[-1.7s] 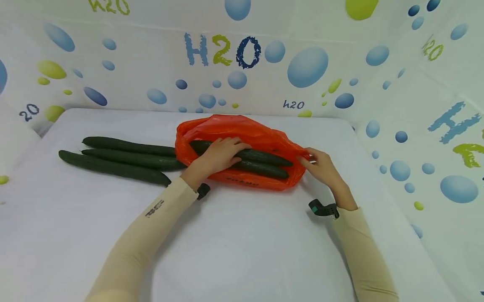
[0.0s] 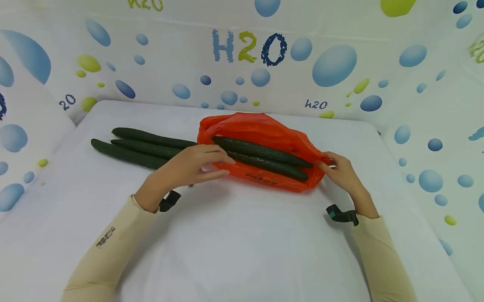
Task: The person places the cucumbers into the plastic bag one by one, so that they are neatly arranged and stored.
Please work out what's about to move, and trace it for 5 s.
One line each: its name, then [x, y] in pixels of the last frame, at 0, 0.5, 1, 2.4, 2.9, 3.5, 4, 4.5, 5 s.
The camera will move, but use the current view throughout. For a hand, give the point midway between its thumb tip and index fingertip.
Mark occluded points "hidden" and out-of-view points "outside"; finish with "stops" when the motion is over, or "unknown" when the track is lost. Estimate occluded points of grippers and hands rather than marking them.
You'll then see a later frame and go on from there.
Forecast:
long curved green cucumber: [139, 159] [139, 159] [144, 158] [146, 163] [158, 169] [175, 172] [197, 172] [223, 175] [249, 179]
left hand: [223, 171] [185, 172] [158, 166] [150, 170] [164, 173] [180, 178] [201, 179] [226, 183] [250, 188]

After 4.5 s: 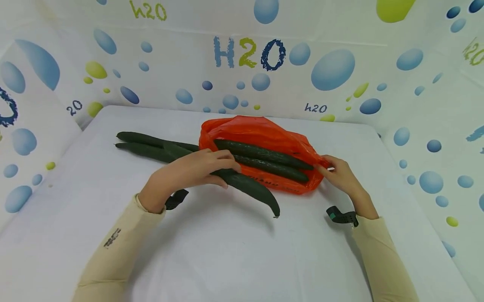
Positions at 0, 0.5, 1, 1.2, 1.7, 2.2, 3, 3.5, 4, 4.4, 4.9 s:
long curved green cucumber: [224, 173] [250, 176] [277, 175] [281, 171] [276, 164] [272, 160] [265, 157] [266, 156] [265, 159] [265, 161] [265, 166]
left hand: [227, 182] [251, 186] [277, 183] [281, 180] [278, 168] [274, 163] [266, 162] [267, 159] [266, 160] [264, 164] [260, 167]

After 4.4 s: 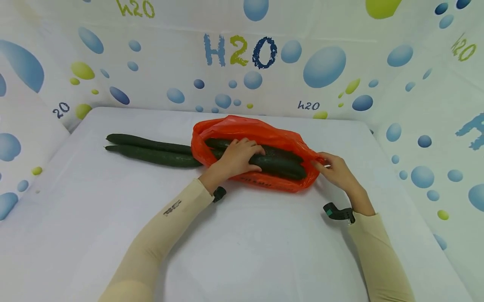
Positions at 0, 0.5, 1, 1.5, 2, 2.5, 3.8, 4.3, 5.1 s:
long curved green cucumber: [258, 160] [257, 165] [255, 155] [254, 154] [248, 158] stops
left hand: [257, 163] [253, 166] [255, 159] [252, 158] [242, 160] [225, 155] [177, 159] [164, 161] [163, 168]

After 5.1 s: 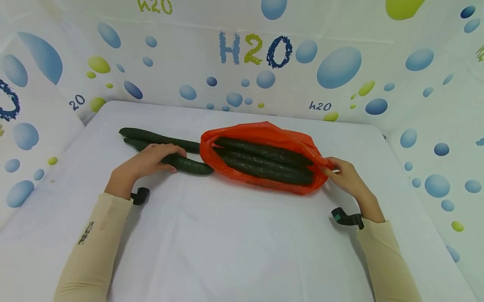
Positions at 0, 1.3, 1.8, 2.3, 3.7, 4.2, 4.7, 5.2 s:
thick tapered green cucumber: [168, 159] [187, 170] [193, 174] [207, 179] [272, 182] [271, 173] [264, 165] [263, 164]
left hand: [175, 164] [196, 177] [204, 182] [219, 190] [282, 195] [282, 182] [273, 171] [272, 168]

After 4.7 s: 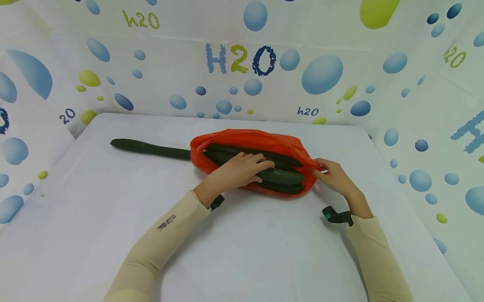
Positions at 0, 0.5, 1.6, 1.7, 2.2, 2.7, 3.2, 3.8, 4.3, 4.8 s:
left hand: [261, 175] [261, 172] [235, 165] [232, 165] [212, 143] [191, 140] [180, 146] [170, 153] [164, 152] [163, 150]

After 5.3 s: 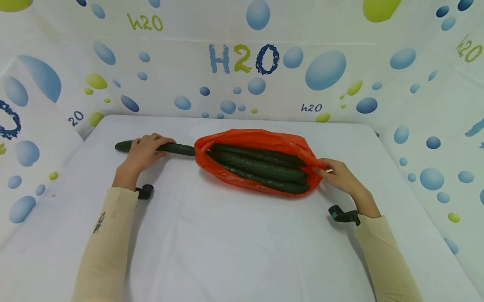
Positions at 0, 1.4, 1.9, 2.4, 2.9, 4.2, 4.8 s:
long straight green cucumber: [163, 147] [145, 149] [153, 142] [165, 140] [188, 154] [266, 173] [260, 160]
left hand: [166, 148] [154, 147] [159, 137] [173, 130] [193, 135] [275, 173] [272, 163]

